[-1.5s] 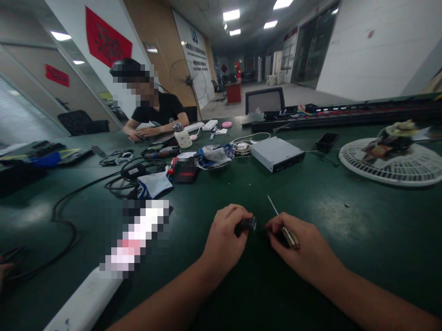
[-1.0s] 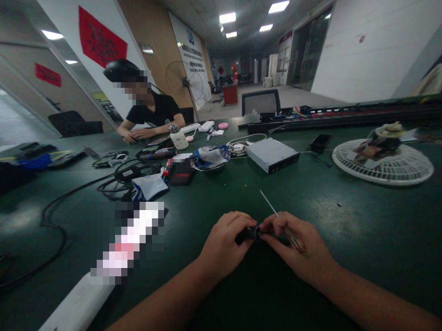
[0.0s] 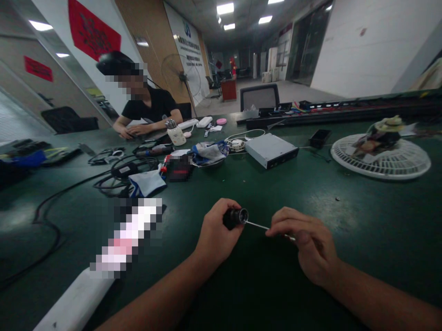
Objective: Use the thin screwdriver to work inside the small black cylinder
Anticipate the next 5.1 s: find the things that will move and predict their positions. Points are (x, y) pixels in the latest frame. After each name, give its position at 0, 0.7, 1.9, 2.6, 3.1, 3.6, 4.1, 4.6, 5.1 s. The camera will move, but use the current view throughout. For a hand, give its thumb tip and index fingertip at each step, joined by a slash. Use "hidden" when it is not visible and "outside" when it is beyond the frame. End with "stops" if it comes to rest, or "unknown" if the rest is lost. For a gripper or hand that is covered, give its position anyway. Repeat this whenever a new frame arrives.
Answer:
small black cylinder: (235, 218) (242, 222) (248, 234) (246, 233) (246, 228) (240, 224) (236, 219) (233, 216) (245, 227)
thin screwdriver with amber handle: (282, 234) (285, 228) (277, 215) (277, 215) (278, 214) (281, 234) (285, 226) (269, 232) (286, 214)
small round metal insert: (244, 215) (258, 231) (261, 231) (258, 228) (256, 227) (249, 224) (252, 237) (256, 229) (260, 221)
left hand: (240, 222)/(240, 211) (241, 226)/(249, 217) (252, 238)/(260, 228) (251, 237)/(259, 227) (249, 232)/(254, 221) (242, 226)/(245, 219) (238, 222)/(243, 213) (234, 219)/(236, 211) (248, 230)/(252, 222)
right hand: (297, 231)/(268, 238) (280, 213)/(275, 234) (267, 233)/(271, 229) (264, 234)/(269, 229) (268, 224)/(263, 218) (273, 227)/(261, 238) (276, 223)/(272, 232) (262, 245)/(263, 244) (265, 226)/(281, 223)

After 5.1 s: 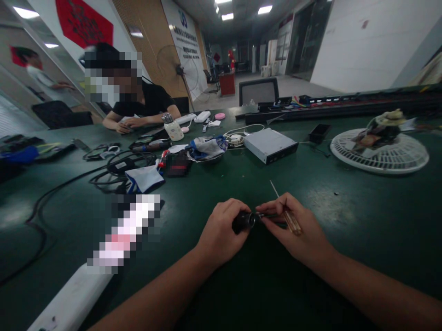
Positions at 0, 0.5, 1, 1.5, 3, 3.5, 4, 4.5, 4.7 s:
small black cylinder: (244, 222) (246, 227) (247, 229) (237, 214) (223, 199) (235, 209) (246, 226) (239, 215) (233, 211)
thin screwdriver with amber handle: (285, 208) (286, 212) (287, 211) (284, 210) (261, 248) (279, 209) (282, 205) (281, 207) (280, 218)
small round metal insert: (259, 215) (258, 224) (258, 228) (245, 212) hidden (261, 220) (258, 226) (247, 215) (240, 210)
left hand: (247, 224)/(251, 216) (253, 231)/(257, 221) (258, 234)/(259, 223) (241, 218)/(243, 208) (229, 201)/(226, 191) (242, 213)/(242, 201) (254, 230)/(260, 220) (243, 220)/(246, 208) (236, 216)/(238, 205)
right hand: (264, 220)/(280, 217) (263, 225)/(281, 221) (262, 223)/(282, 220) (280, 208)/(264, 206) (258, 273)/(258, 267) (266, 225)/(275, 220) (262, 222)/(276, 217) (279, 211)/(262, 205) (309, 223)/(267, 223)

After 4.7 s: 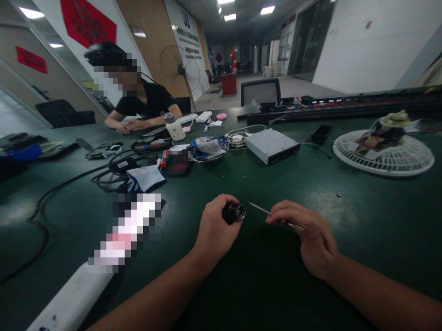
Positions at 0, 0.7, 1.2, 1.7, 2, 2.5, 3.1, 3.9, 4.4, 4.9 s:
small black cylinder: (233, 212) (236, 215) (227, 204) (231, 210) (237, 216) (249, 233) (235, 216) (240, 221) stops
thin screwdriver with amber handle: (282, 220) (284, 233) (262, 226) (276, 214) (285, 209) (279, 211) (284, 224) (280, 236) stops
small round metal insert: (241, 211) (250, 226) (258, 224) (265, 223) (262, 218) (258, 233) (241, 215) (248, 220) stops
left hand: (237, 217)/(238, 206) (238, 218)/(241, 209) (231, 206)/(230, 197) (236, 210)/(234, 202) (239, 217)/(242, 211) (253, 231)/(262, 228) (236, 217)/(239, 209) (242, 224)/(249, 216) stops
right hand: (311, 226)/(268, 225) (273, 229)/(265, 238) (262, 240)/(258, 241) (271, 230)/(269, 225) (269, 224)/(279, 223) (265, 230)/(274, 226) (299, 239)/(265, 225) (271, 231)/(263, 241) stops

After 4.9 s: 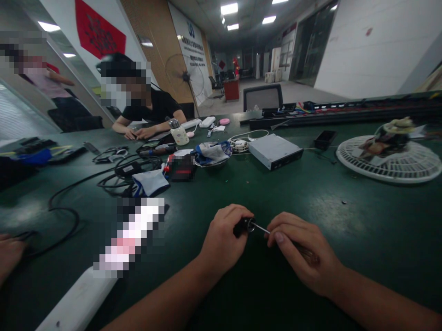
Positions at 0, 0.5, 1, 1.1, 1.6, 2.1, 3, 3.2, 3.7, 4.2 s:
small black cylinder: (244, 226) (246, 229) (247, 229) (246, 227) (232, 213) (237, 217) (248, 224) (248, 225) (252, 230) (253, 234)
thin screwdriver with amber handle: (285, 242) (298, 240) (292, 242) (293, 241) (264, 295) (297, 212) (274, 218) (282, 213) (289, 213) (287, 218)
small round metal insert: (251, 225) (254, 227) (256, 236) (266, 260) hidden hidden (261, 231) (266, 230) (264, 228) (265, 234)
left hand: (243, 229)/(254, 220) (247, 231)/(256, 222) (243, 228)/(258, 224) (241, 227)/(256, 221) (233, 216)/(237, 205) (239, 221)/(243, 209) (250, 230)/(258, 221) (250, 230)/(257, 220) (262, 239)/(264, 223) (261, 240)/(265, 228)
right hand: (276, 238)/(272, 250) (289, 231)/(288, 252) (279, 233)/(282, 255) (280, 231)/(285, 253) outside/(269, 319) (279, 211)/(285, 223) (269, 239)/(267, 234) (273, 232)/(277, 229) (273, 233)/(285, 233) (272, 237)/(279, 237)

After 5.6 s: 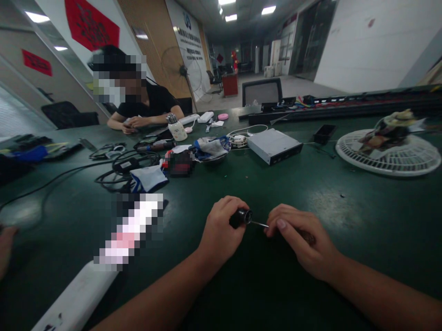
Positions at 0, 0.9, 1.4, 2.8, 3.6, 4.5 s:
small black cylinder: (240, 218) (236, 211) (244, 215) (248, 222) (248, 224) (241, 218)
thin screwdriver with amber handle: (282, 231) (265, 228) (284, 209) (289, 214) (280, 215) (284, 234)
small round metal insert: (248, 217) (261, 219) (269, 220) (260, 222) (259, 222) (249, 218)
left hand: (241, 219)/(249, 213) (237, 213)/(243, 202) (247, 220)/(253, 207) (251, 227)/(258, 216) (254, 228)/(259, 218) (242, 222)/(248, 211)
right hand: (276, 222)/(270, 240) (264, 245)/(261, 243) (271, 226)/(277, 223) (270, 228)/(285, 231) (268, 228)/(271, 228) (276, 229)/(262, 237)

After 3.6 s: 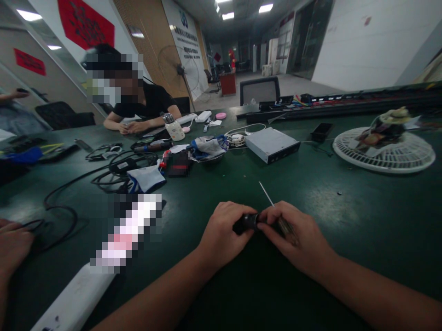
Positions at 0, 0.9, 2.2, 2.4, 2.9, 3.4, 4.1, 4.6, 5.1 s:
small black cylinder: (246, 222) (239, 217) (240, 218) (240, 219) (240, 220) (241, 218) (241, 215) (239, 213) (246, 219)
thin screwdriver with amber handle: (278, 213) (282, 232) (281, 231) (282, 232) (280, 230) (281, 229) (283, 226) (273, 214) (284, 208)
small round metal insert: (257, 221) (247, 217) (248, 217) (247, 219) (248, 219) (248, 218) (254, 219) (259, 220) (260, 219)
left hand: (252, 227)/(257, 217) (240, 221)/(245, 210) (239, 220)/(247, 211) (240, 220)/(248, 213) (241, 220)/(248, 214) (241, 220)/(248, 214) (235, 217)/(250, 210) (235, 217)/(247, 204) (246, 221)/(255, 213)
right hand: (265, 226)/(269, 227) (273, 228)/(260, 236) (272, 227)/(265, 237) (274, 227)/(263, 236) (274, 224)/(264, 235) (274, 225)/(266, 236) (270, 222)/(271, 234) (267, 227)/(266, 228) (267, 227)/(281, 225)

